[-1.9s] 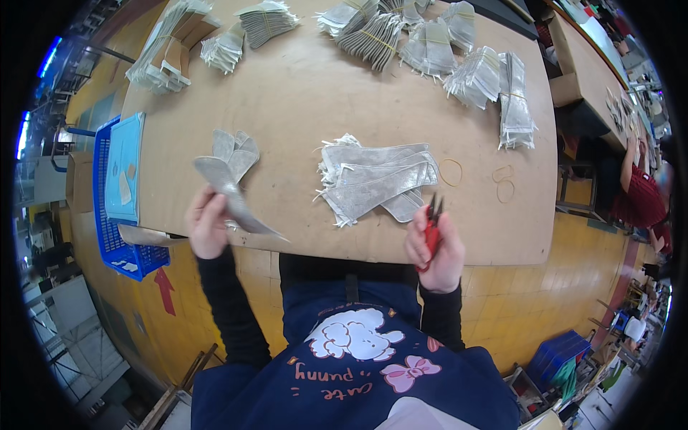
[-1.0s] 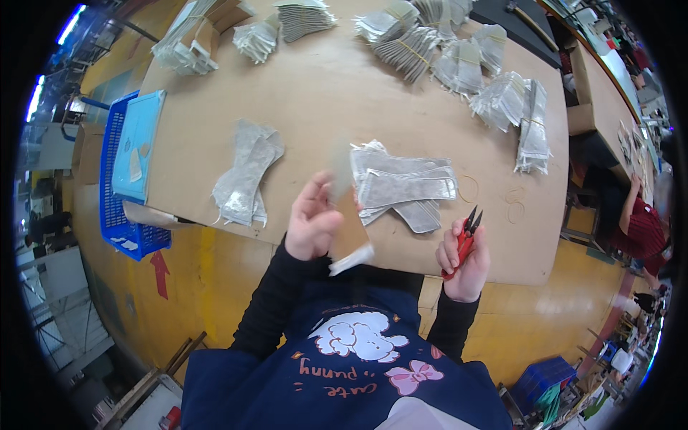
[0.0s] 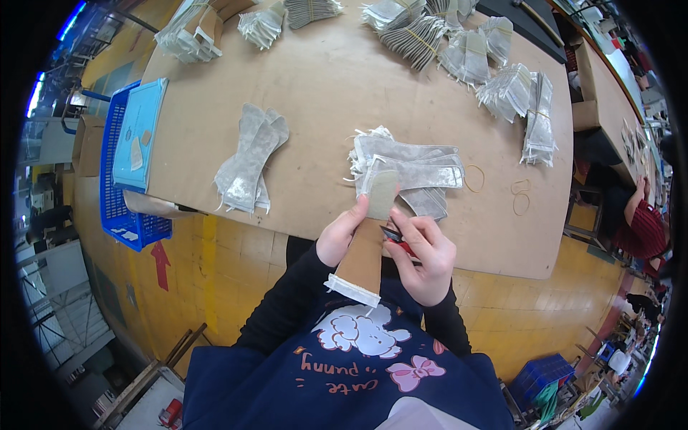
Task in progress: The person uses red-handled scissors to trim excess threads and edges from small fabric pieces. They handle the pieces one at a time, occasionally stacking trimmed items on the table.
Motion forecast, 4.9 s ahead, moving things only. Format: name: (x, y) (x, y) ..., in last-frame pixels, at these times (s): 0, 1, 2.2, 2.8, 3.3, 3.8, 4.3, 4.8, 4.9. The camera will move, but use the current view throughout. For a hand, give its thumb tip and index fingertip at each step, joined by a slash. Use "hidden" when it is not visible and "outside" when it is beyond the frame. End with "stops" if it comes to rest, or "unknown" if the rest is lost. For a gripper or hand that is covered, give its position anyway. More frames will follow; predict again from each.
red-handled thread snips: (403, 243) (396, 239) (396, 244) (437, 231) (412, 241) (462, 245) (476, 233) (426, 240) (424, 243)
grey and tan fabric piece: (369, 234) (372, 243) (371, 249) (402, 264) (385, 259) (385, 253) (366, 232) (352, 224) (362, 227)
left hand: (360, 192)/(395, 188) (338, 192)/(394, 201) (374, 245)/(374, 241) (396, 264)/(397, 261) (382, 254)/(385, 251) (381, 250)/(384, 242) (362, 228)/(368, 217) (366, 215)/(364, 195) (369, 213)/(365, 190)
right hand: (392, 243)/(394, 209) (386, 244)/(382, 213) (392, 248)/(385, 216) (444, 222)/(441, 188) (396, 255)/(390, 223) (432, 240)/(445, 213) (465, 224)/(483, 193) (420, 241)/(418, 210) (425, 237)/(419, 208)

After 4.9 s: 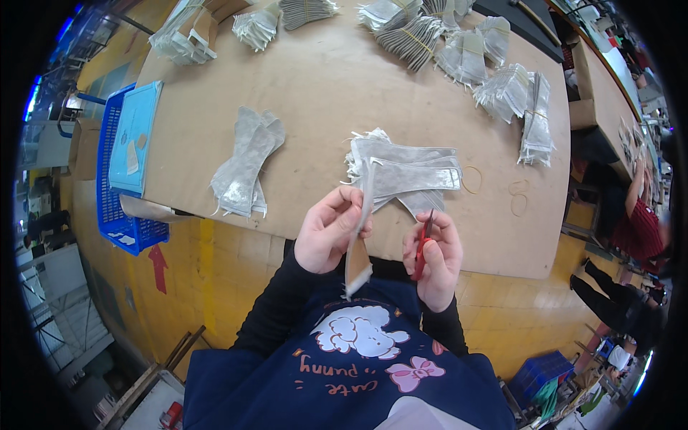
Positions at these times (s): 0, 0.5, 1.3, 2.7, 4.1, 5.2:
red-handled thread snips: (423, 246) (403, 241) hidden (479, 236) (435, 233) (430, 240)
grey and tan fabric piece: (360, 231) (385, 249) (386, 251) (242, 164) (242, 164) hidden
grey and tan fabric piece: (411, 177) (411, 177) (411, 177) (411, 177) (329, 164) (241, 165)
grey and tan fabric piece: hidden hidden hidden hidden (409, 177) (350, 175)
left hand: (366, 217)/(362, 193) (381, 235)/(375, 205) (385, 234)/(372, 208) (313, 173)/(301, 138) (288, 187)/(346, 185) (303, 186)/(360, 194)
right hand: (423, 240)/(417, 211) (405, 237)/(388, 228) (405, 236)/(375, 238) (501, 219)/(473, 232) (450, 218)/(415, 198) (442, 225)/(404, 212)

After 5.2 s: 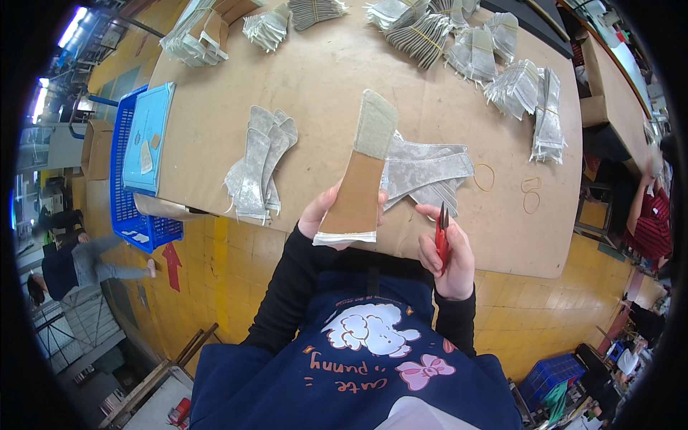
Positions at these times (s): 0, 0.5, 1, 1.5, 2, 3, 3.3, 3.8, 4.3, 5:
red-handled thread snips: (442, 238) (440, 237) (453, 231) (468, 240) (456, 238) (454, 240) (452, 238) (432, 222) (427, 224) (419, 231)
grey and tan fabric piece: (362, 172) (359, 173) (257, 159) (259, 164) stops
grey and tan fabric piece: (424, 172) (424, 172) (424, 172) (430, 173) (428, 179) (363, 170) (364, 173) (401, 217) (398, 221) (399, 227)
left hand: (316, 183)/(373, 191) (314, 187)/(368, 190) (257, 176)/(245, 163) (420, 185)/(429, 167) (406, 199)/(416, 171) (327, 184)/(379, 163) (328, 185)/(377, 164) (382, 219)/(404, 188) (382, 229)/(401, 198) (378, 250)/(398, 206)
right hand: (454, 222)/(417, 209) (453, 221)/(415, 210) (466, 213)/(429, 208) (485, 225)/(448, 208) (469, 221)/(431, 206) (470, 223)/(433, 210) (466, 222)/(432, 208) (414, 217)/(422, 182) (413, 222)/(419, 185) (413, 239)/(408, 209)

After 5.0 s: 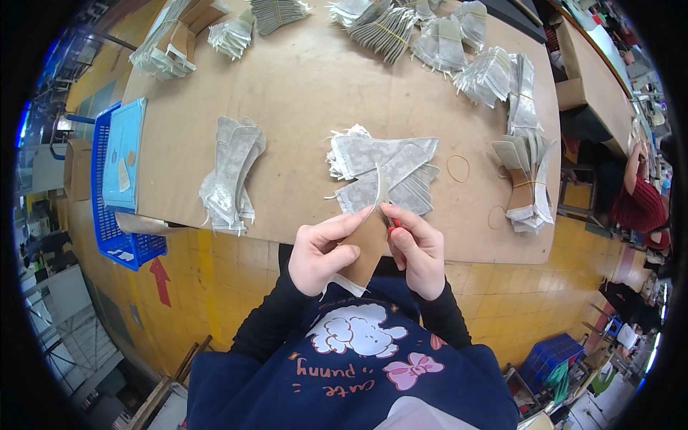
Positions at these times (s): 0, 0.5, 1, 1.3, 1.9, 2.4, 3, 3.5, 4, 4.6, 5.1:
red-handled thread snips: (392, 229) (406, 219) (392, 247) (410, 227) (416, 232) (386, 253) (412, 235) (406, 232) (388, 237) (442, 222) (450, 227)
grey and tan fabric piece: (369, 228) (370, 229) (369, 234) (366, 228) (366, 224) (329, 189) (357, 201) (376, 244) (371, 240) (239, 187) (219, 180)
left hand: (352, 251)/(369, 206) (349, 254)/(369, 210) (352, 251)/(372, 212) (346, 247)/(363, 211) (346, 239)/(356, 202) (326, 208)/(315, 169) (354, 231)/(354, 192) (379, 240)/(379, 197) (368, 223)/(366, 204) (236, 171)/(235, 155) (384, 192)/(382, 147)
right hand: (387, 238)/(380, 207) (389, 237)/(383, 207) (397, 230)/(382, 201) (393, 232)/(397, 193) (401, 224)/(398, 198) (383, 244)/(366, 215) (402, 227)/(404, 183) (382, 240)/(376, 224) (389, 235)/(357, 228) (457, 205)/(431, 223) (470, 212)/(443, 224)

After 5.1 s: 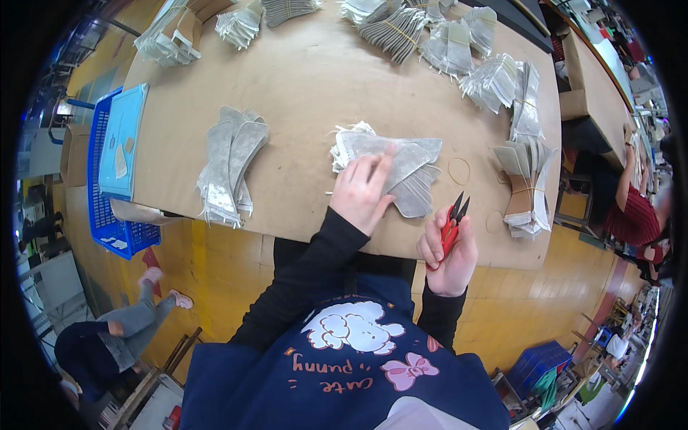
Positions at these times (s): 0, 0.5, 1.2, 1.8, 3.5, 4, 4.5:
red-handled thread snips: (449, 229) (438, 230) (420, 232) (400, 228) hidden (418, 239) (412, 241)
grey and tan fabric piece: (391, 172) (354, 203) (355, 200) (376, 221) (377, 225) (343, 183) (307, 189)
left hand: (385, 190)/(386, 145) (326, 208)/(363, 170) (324, 195)/(364, 169) (366, 227)/(384, 194) (369, 240)/(374, 224) (332, 196)/(339, 168) (279, 171)/(330, 146)
right hand: (470, 215)/(442, 225) (444, 214)/(440, 185) (416, 226)/(415, 188) (385, 228)/(393, 187) (394, 238)/(390, 212) (404, 246)/(417, 203) (391, 248)/(402, 208)

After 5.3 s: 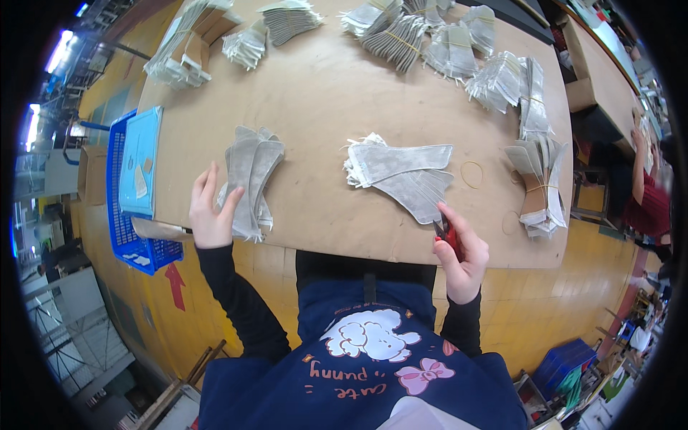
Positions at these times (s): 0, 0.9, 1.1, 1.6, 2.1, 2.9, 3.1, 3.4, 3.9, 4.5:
red-handled thread snips: (450, 236) (457, 235) (445, 244) (432, 251) (432, 254) (384, 255) (383, 254) (387, 246) (396, 258) (418, 253)
grey and tan fabric piece: (402, 160) (346, 217) (355, 227) (358, 230) (350, 228) (368, 240) (368, 240) (368, 239) (364, 240) (386, 228)
left hand: (235, 188)/(214, 164) (355, 197)/(387, 171) (363, 208)/(396, 178) (364, 210)/(389, 182) (356, 206)/(375, 184) (373, 218)/(378, 221) (370, 216)/(379, 220) (368, 220)/(372, 221) (367, 221)/(367, 221) (378, 220)/(382, 202)
right hand: (432, 243)/(441, 206) (440, 243)/(449, 209) (423, 252)/(433, 212) (411, 259)/(417, 220) (410, 262)/(418, 221) (378, 262)/(368, 235) (379, 262)/(366, 237) (378, 262)/(355, 244) (388, 262)/(380, 236) (390, 249)/(396, 221)

